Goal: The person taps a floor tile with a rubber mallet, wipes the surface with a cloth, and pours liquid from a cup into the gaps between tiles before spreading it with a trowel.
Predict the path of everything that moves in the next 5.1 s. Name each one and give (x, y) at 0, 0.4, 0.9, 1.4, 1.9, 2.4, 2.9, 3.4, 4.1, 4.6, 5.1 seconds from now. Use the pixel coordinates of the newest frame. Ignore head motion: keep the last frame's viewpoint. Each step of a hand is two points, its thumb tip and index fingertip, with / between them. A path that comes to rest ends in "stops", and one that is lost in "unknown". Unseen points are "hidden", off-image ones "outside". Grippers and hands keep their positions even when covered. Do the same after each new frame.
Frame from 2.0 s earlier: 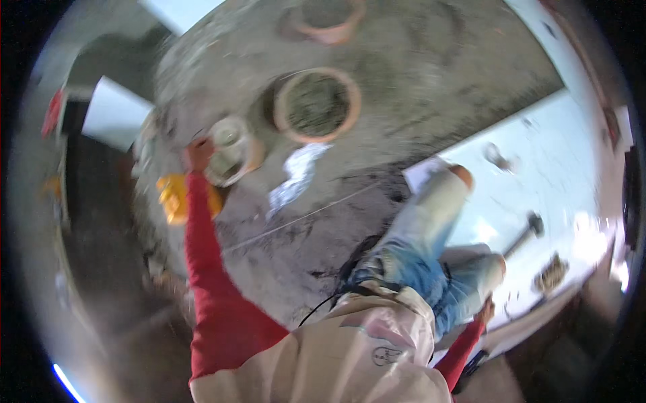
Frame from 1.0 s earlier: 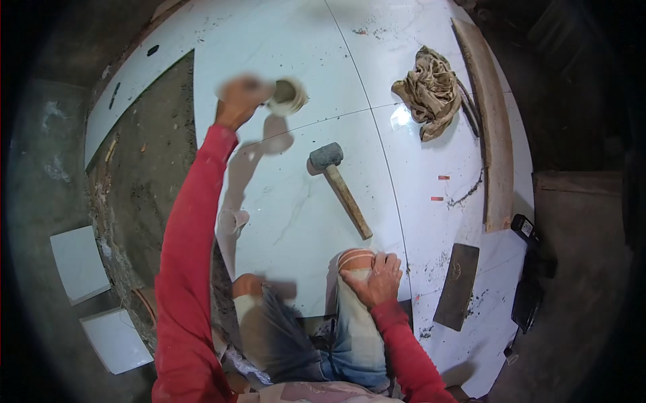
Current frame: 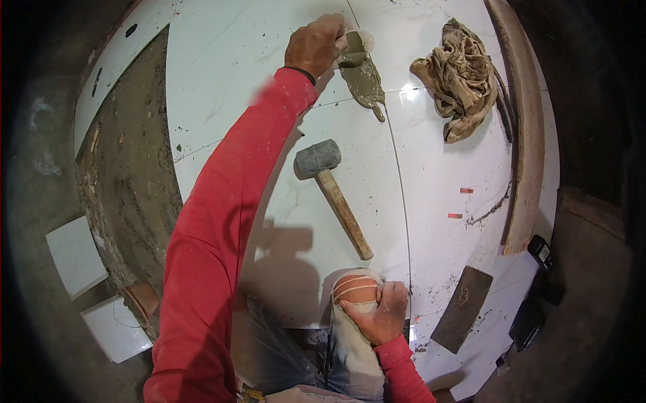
translucent plastic cup: (354, 45) (353, 33) (350, 25) (349, 14) (295, 26) (209, 208) (161, 328) (189, 367) (229, 376) (231, 372) (209, 364)
left hand: (344, 39)/(334, 33) (343, 28)/(336, 20) (344, 22)/(335, 17) (344, 32)/(340, 30) (287, 37)/(275, 41) (197, 241)/(205, 229) (166, 351)/(167, 342) (188, 373)/(189, 373) (231, 380)/(231, 384) (232, 377)/(234, 379) (203, 384)/(205, 381)
right hand: (345, 304)/(380, 294) (345, 304)/(379, 296) (344, 304)/(379, 296) (346, 302)/(380, 292) (347, 295)/(381, 286) (351, 280)/(384, 271) (385, 273)/(398, 256) (422, 240)/(430, 220) (423, 221)/(430, 204) (438, 222)/(443, 207) (416, 243)/(425, 230)

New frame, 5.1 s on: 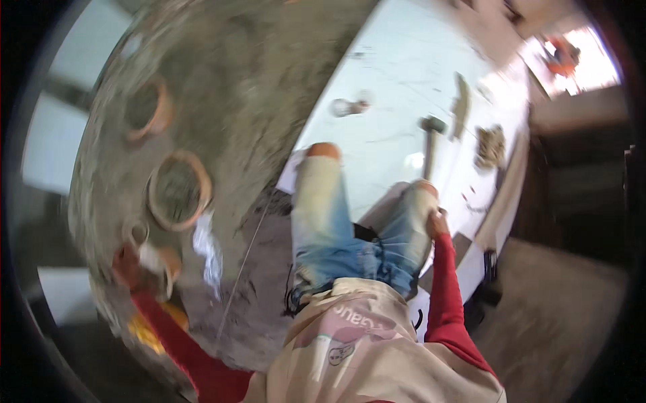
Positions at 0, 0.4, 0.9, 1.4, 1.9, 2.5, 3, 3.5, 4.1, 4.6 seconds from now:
translucent plastic cup: (136, 233) (270, 79) (423, 78) (434, 81) (435, 83) (441, 72) (441, 59) (217, 92) (123, 212) (131, 267)
left hand: (110, 254)/(112, 255) (253, 73)/(247, 76) (423, 70)/(418, 64) (438, 76)/(435, 72) (439, 79)/(436, 74) (442, 81)/(441, 76) (435, 71)/(435, 69) (208, 112)/(205, 110) (131, 231)/(129, 242) (168, 273)/(167, 273)
right hand: (407, 214)/(412, 211) (393, 209)/(413, 215) (394, 214)/(411, 216) (394, 219)/(409, 220) (395, 217)/(409, 220) (395, 217)/(410, 219) (396, 217)/(412, 219) (395, 206)/(409, 204) (410, 200)/(418, 202) (407, 209)/(409, 207)

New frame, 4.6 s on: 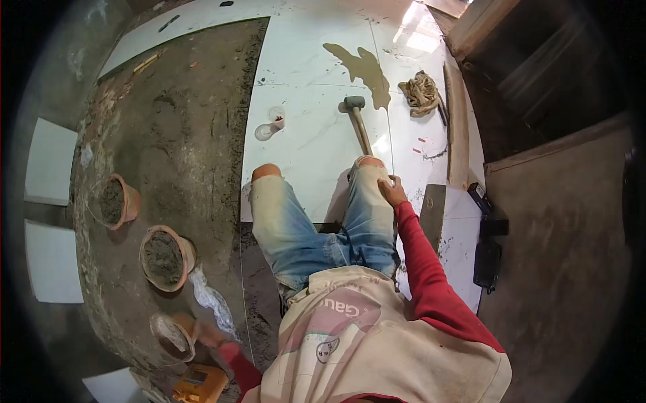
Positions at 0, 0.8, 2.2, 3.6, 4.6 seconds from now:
left hand: (201, 326)/(202, 327) (240, 240)/(236, 235) (318, 142)/(310, 130) (314, 99)/(303, 92) (303, 62)/(292, 57)
right hand: (378, 179)/(381, 177) (367, 188)/(380, 182) (345, 145)/(348, 138) (321, 62)/(326, 54) outside

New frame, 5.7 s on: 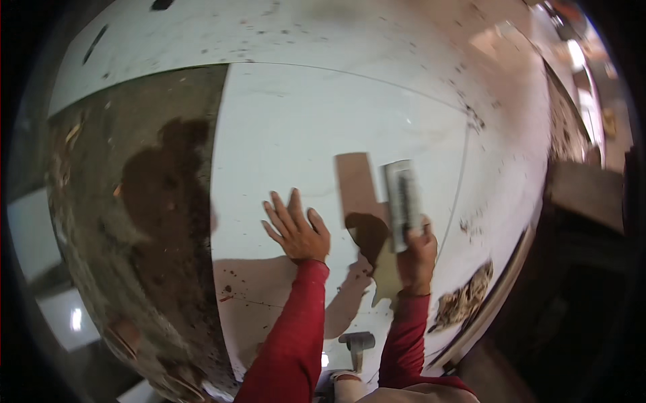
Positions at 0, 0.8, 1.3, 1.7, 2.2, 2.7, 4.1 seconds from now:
rectangular grout float (trowel): (402, 201) (347, 272) (317, 210) (346, 192) (389, 236) (412, 266) (425, 273)
left hand: (312, 211)/(296, 191) (325, 266)/(331, 249) (318, 208)/(297, 186) (353, 198)/(332, 174) (394, 241)/(382, 218) (410, 268)/(400, 253) (422, 275)/(413, 262)
right hand: (416, 227)/(420, 210) (343, 288)/(358, 282) (425, 328)/(435, 329) (427, 329)/(434, 331) (427, 325)/(436, 329) stops

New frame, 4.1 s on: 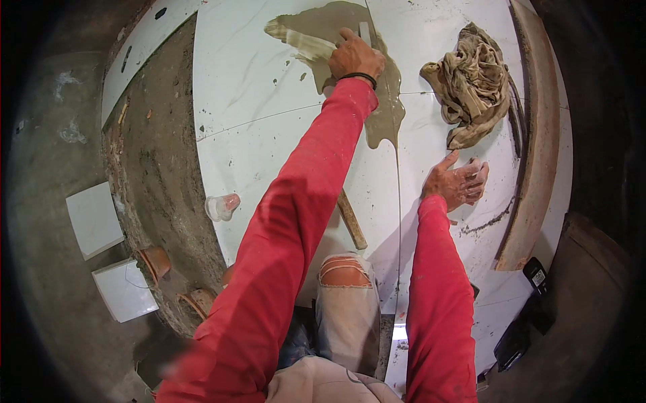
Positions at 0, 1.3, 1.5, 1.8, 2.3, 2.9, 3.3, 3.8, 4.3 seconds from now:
rectangular grout float (trowel): (364, 42) (353, 15) (356, 23) (363, 34) (253, 31) (349, 44) (373, 51) (302, 64) (343, 76)
left hand: (373, 54)/(347, 40) (345, 19)/(347, 1) (349, 29)/(351, 9) (357, 45)/(355, 26) (257, 37)/(249, 31) (352, 58)/(338, 36) (376, 65)/(361, 38) (313, 44)/(289, 42) (352, 59)/(329, 55)

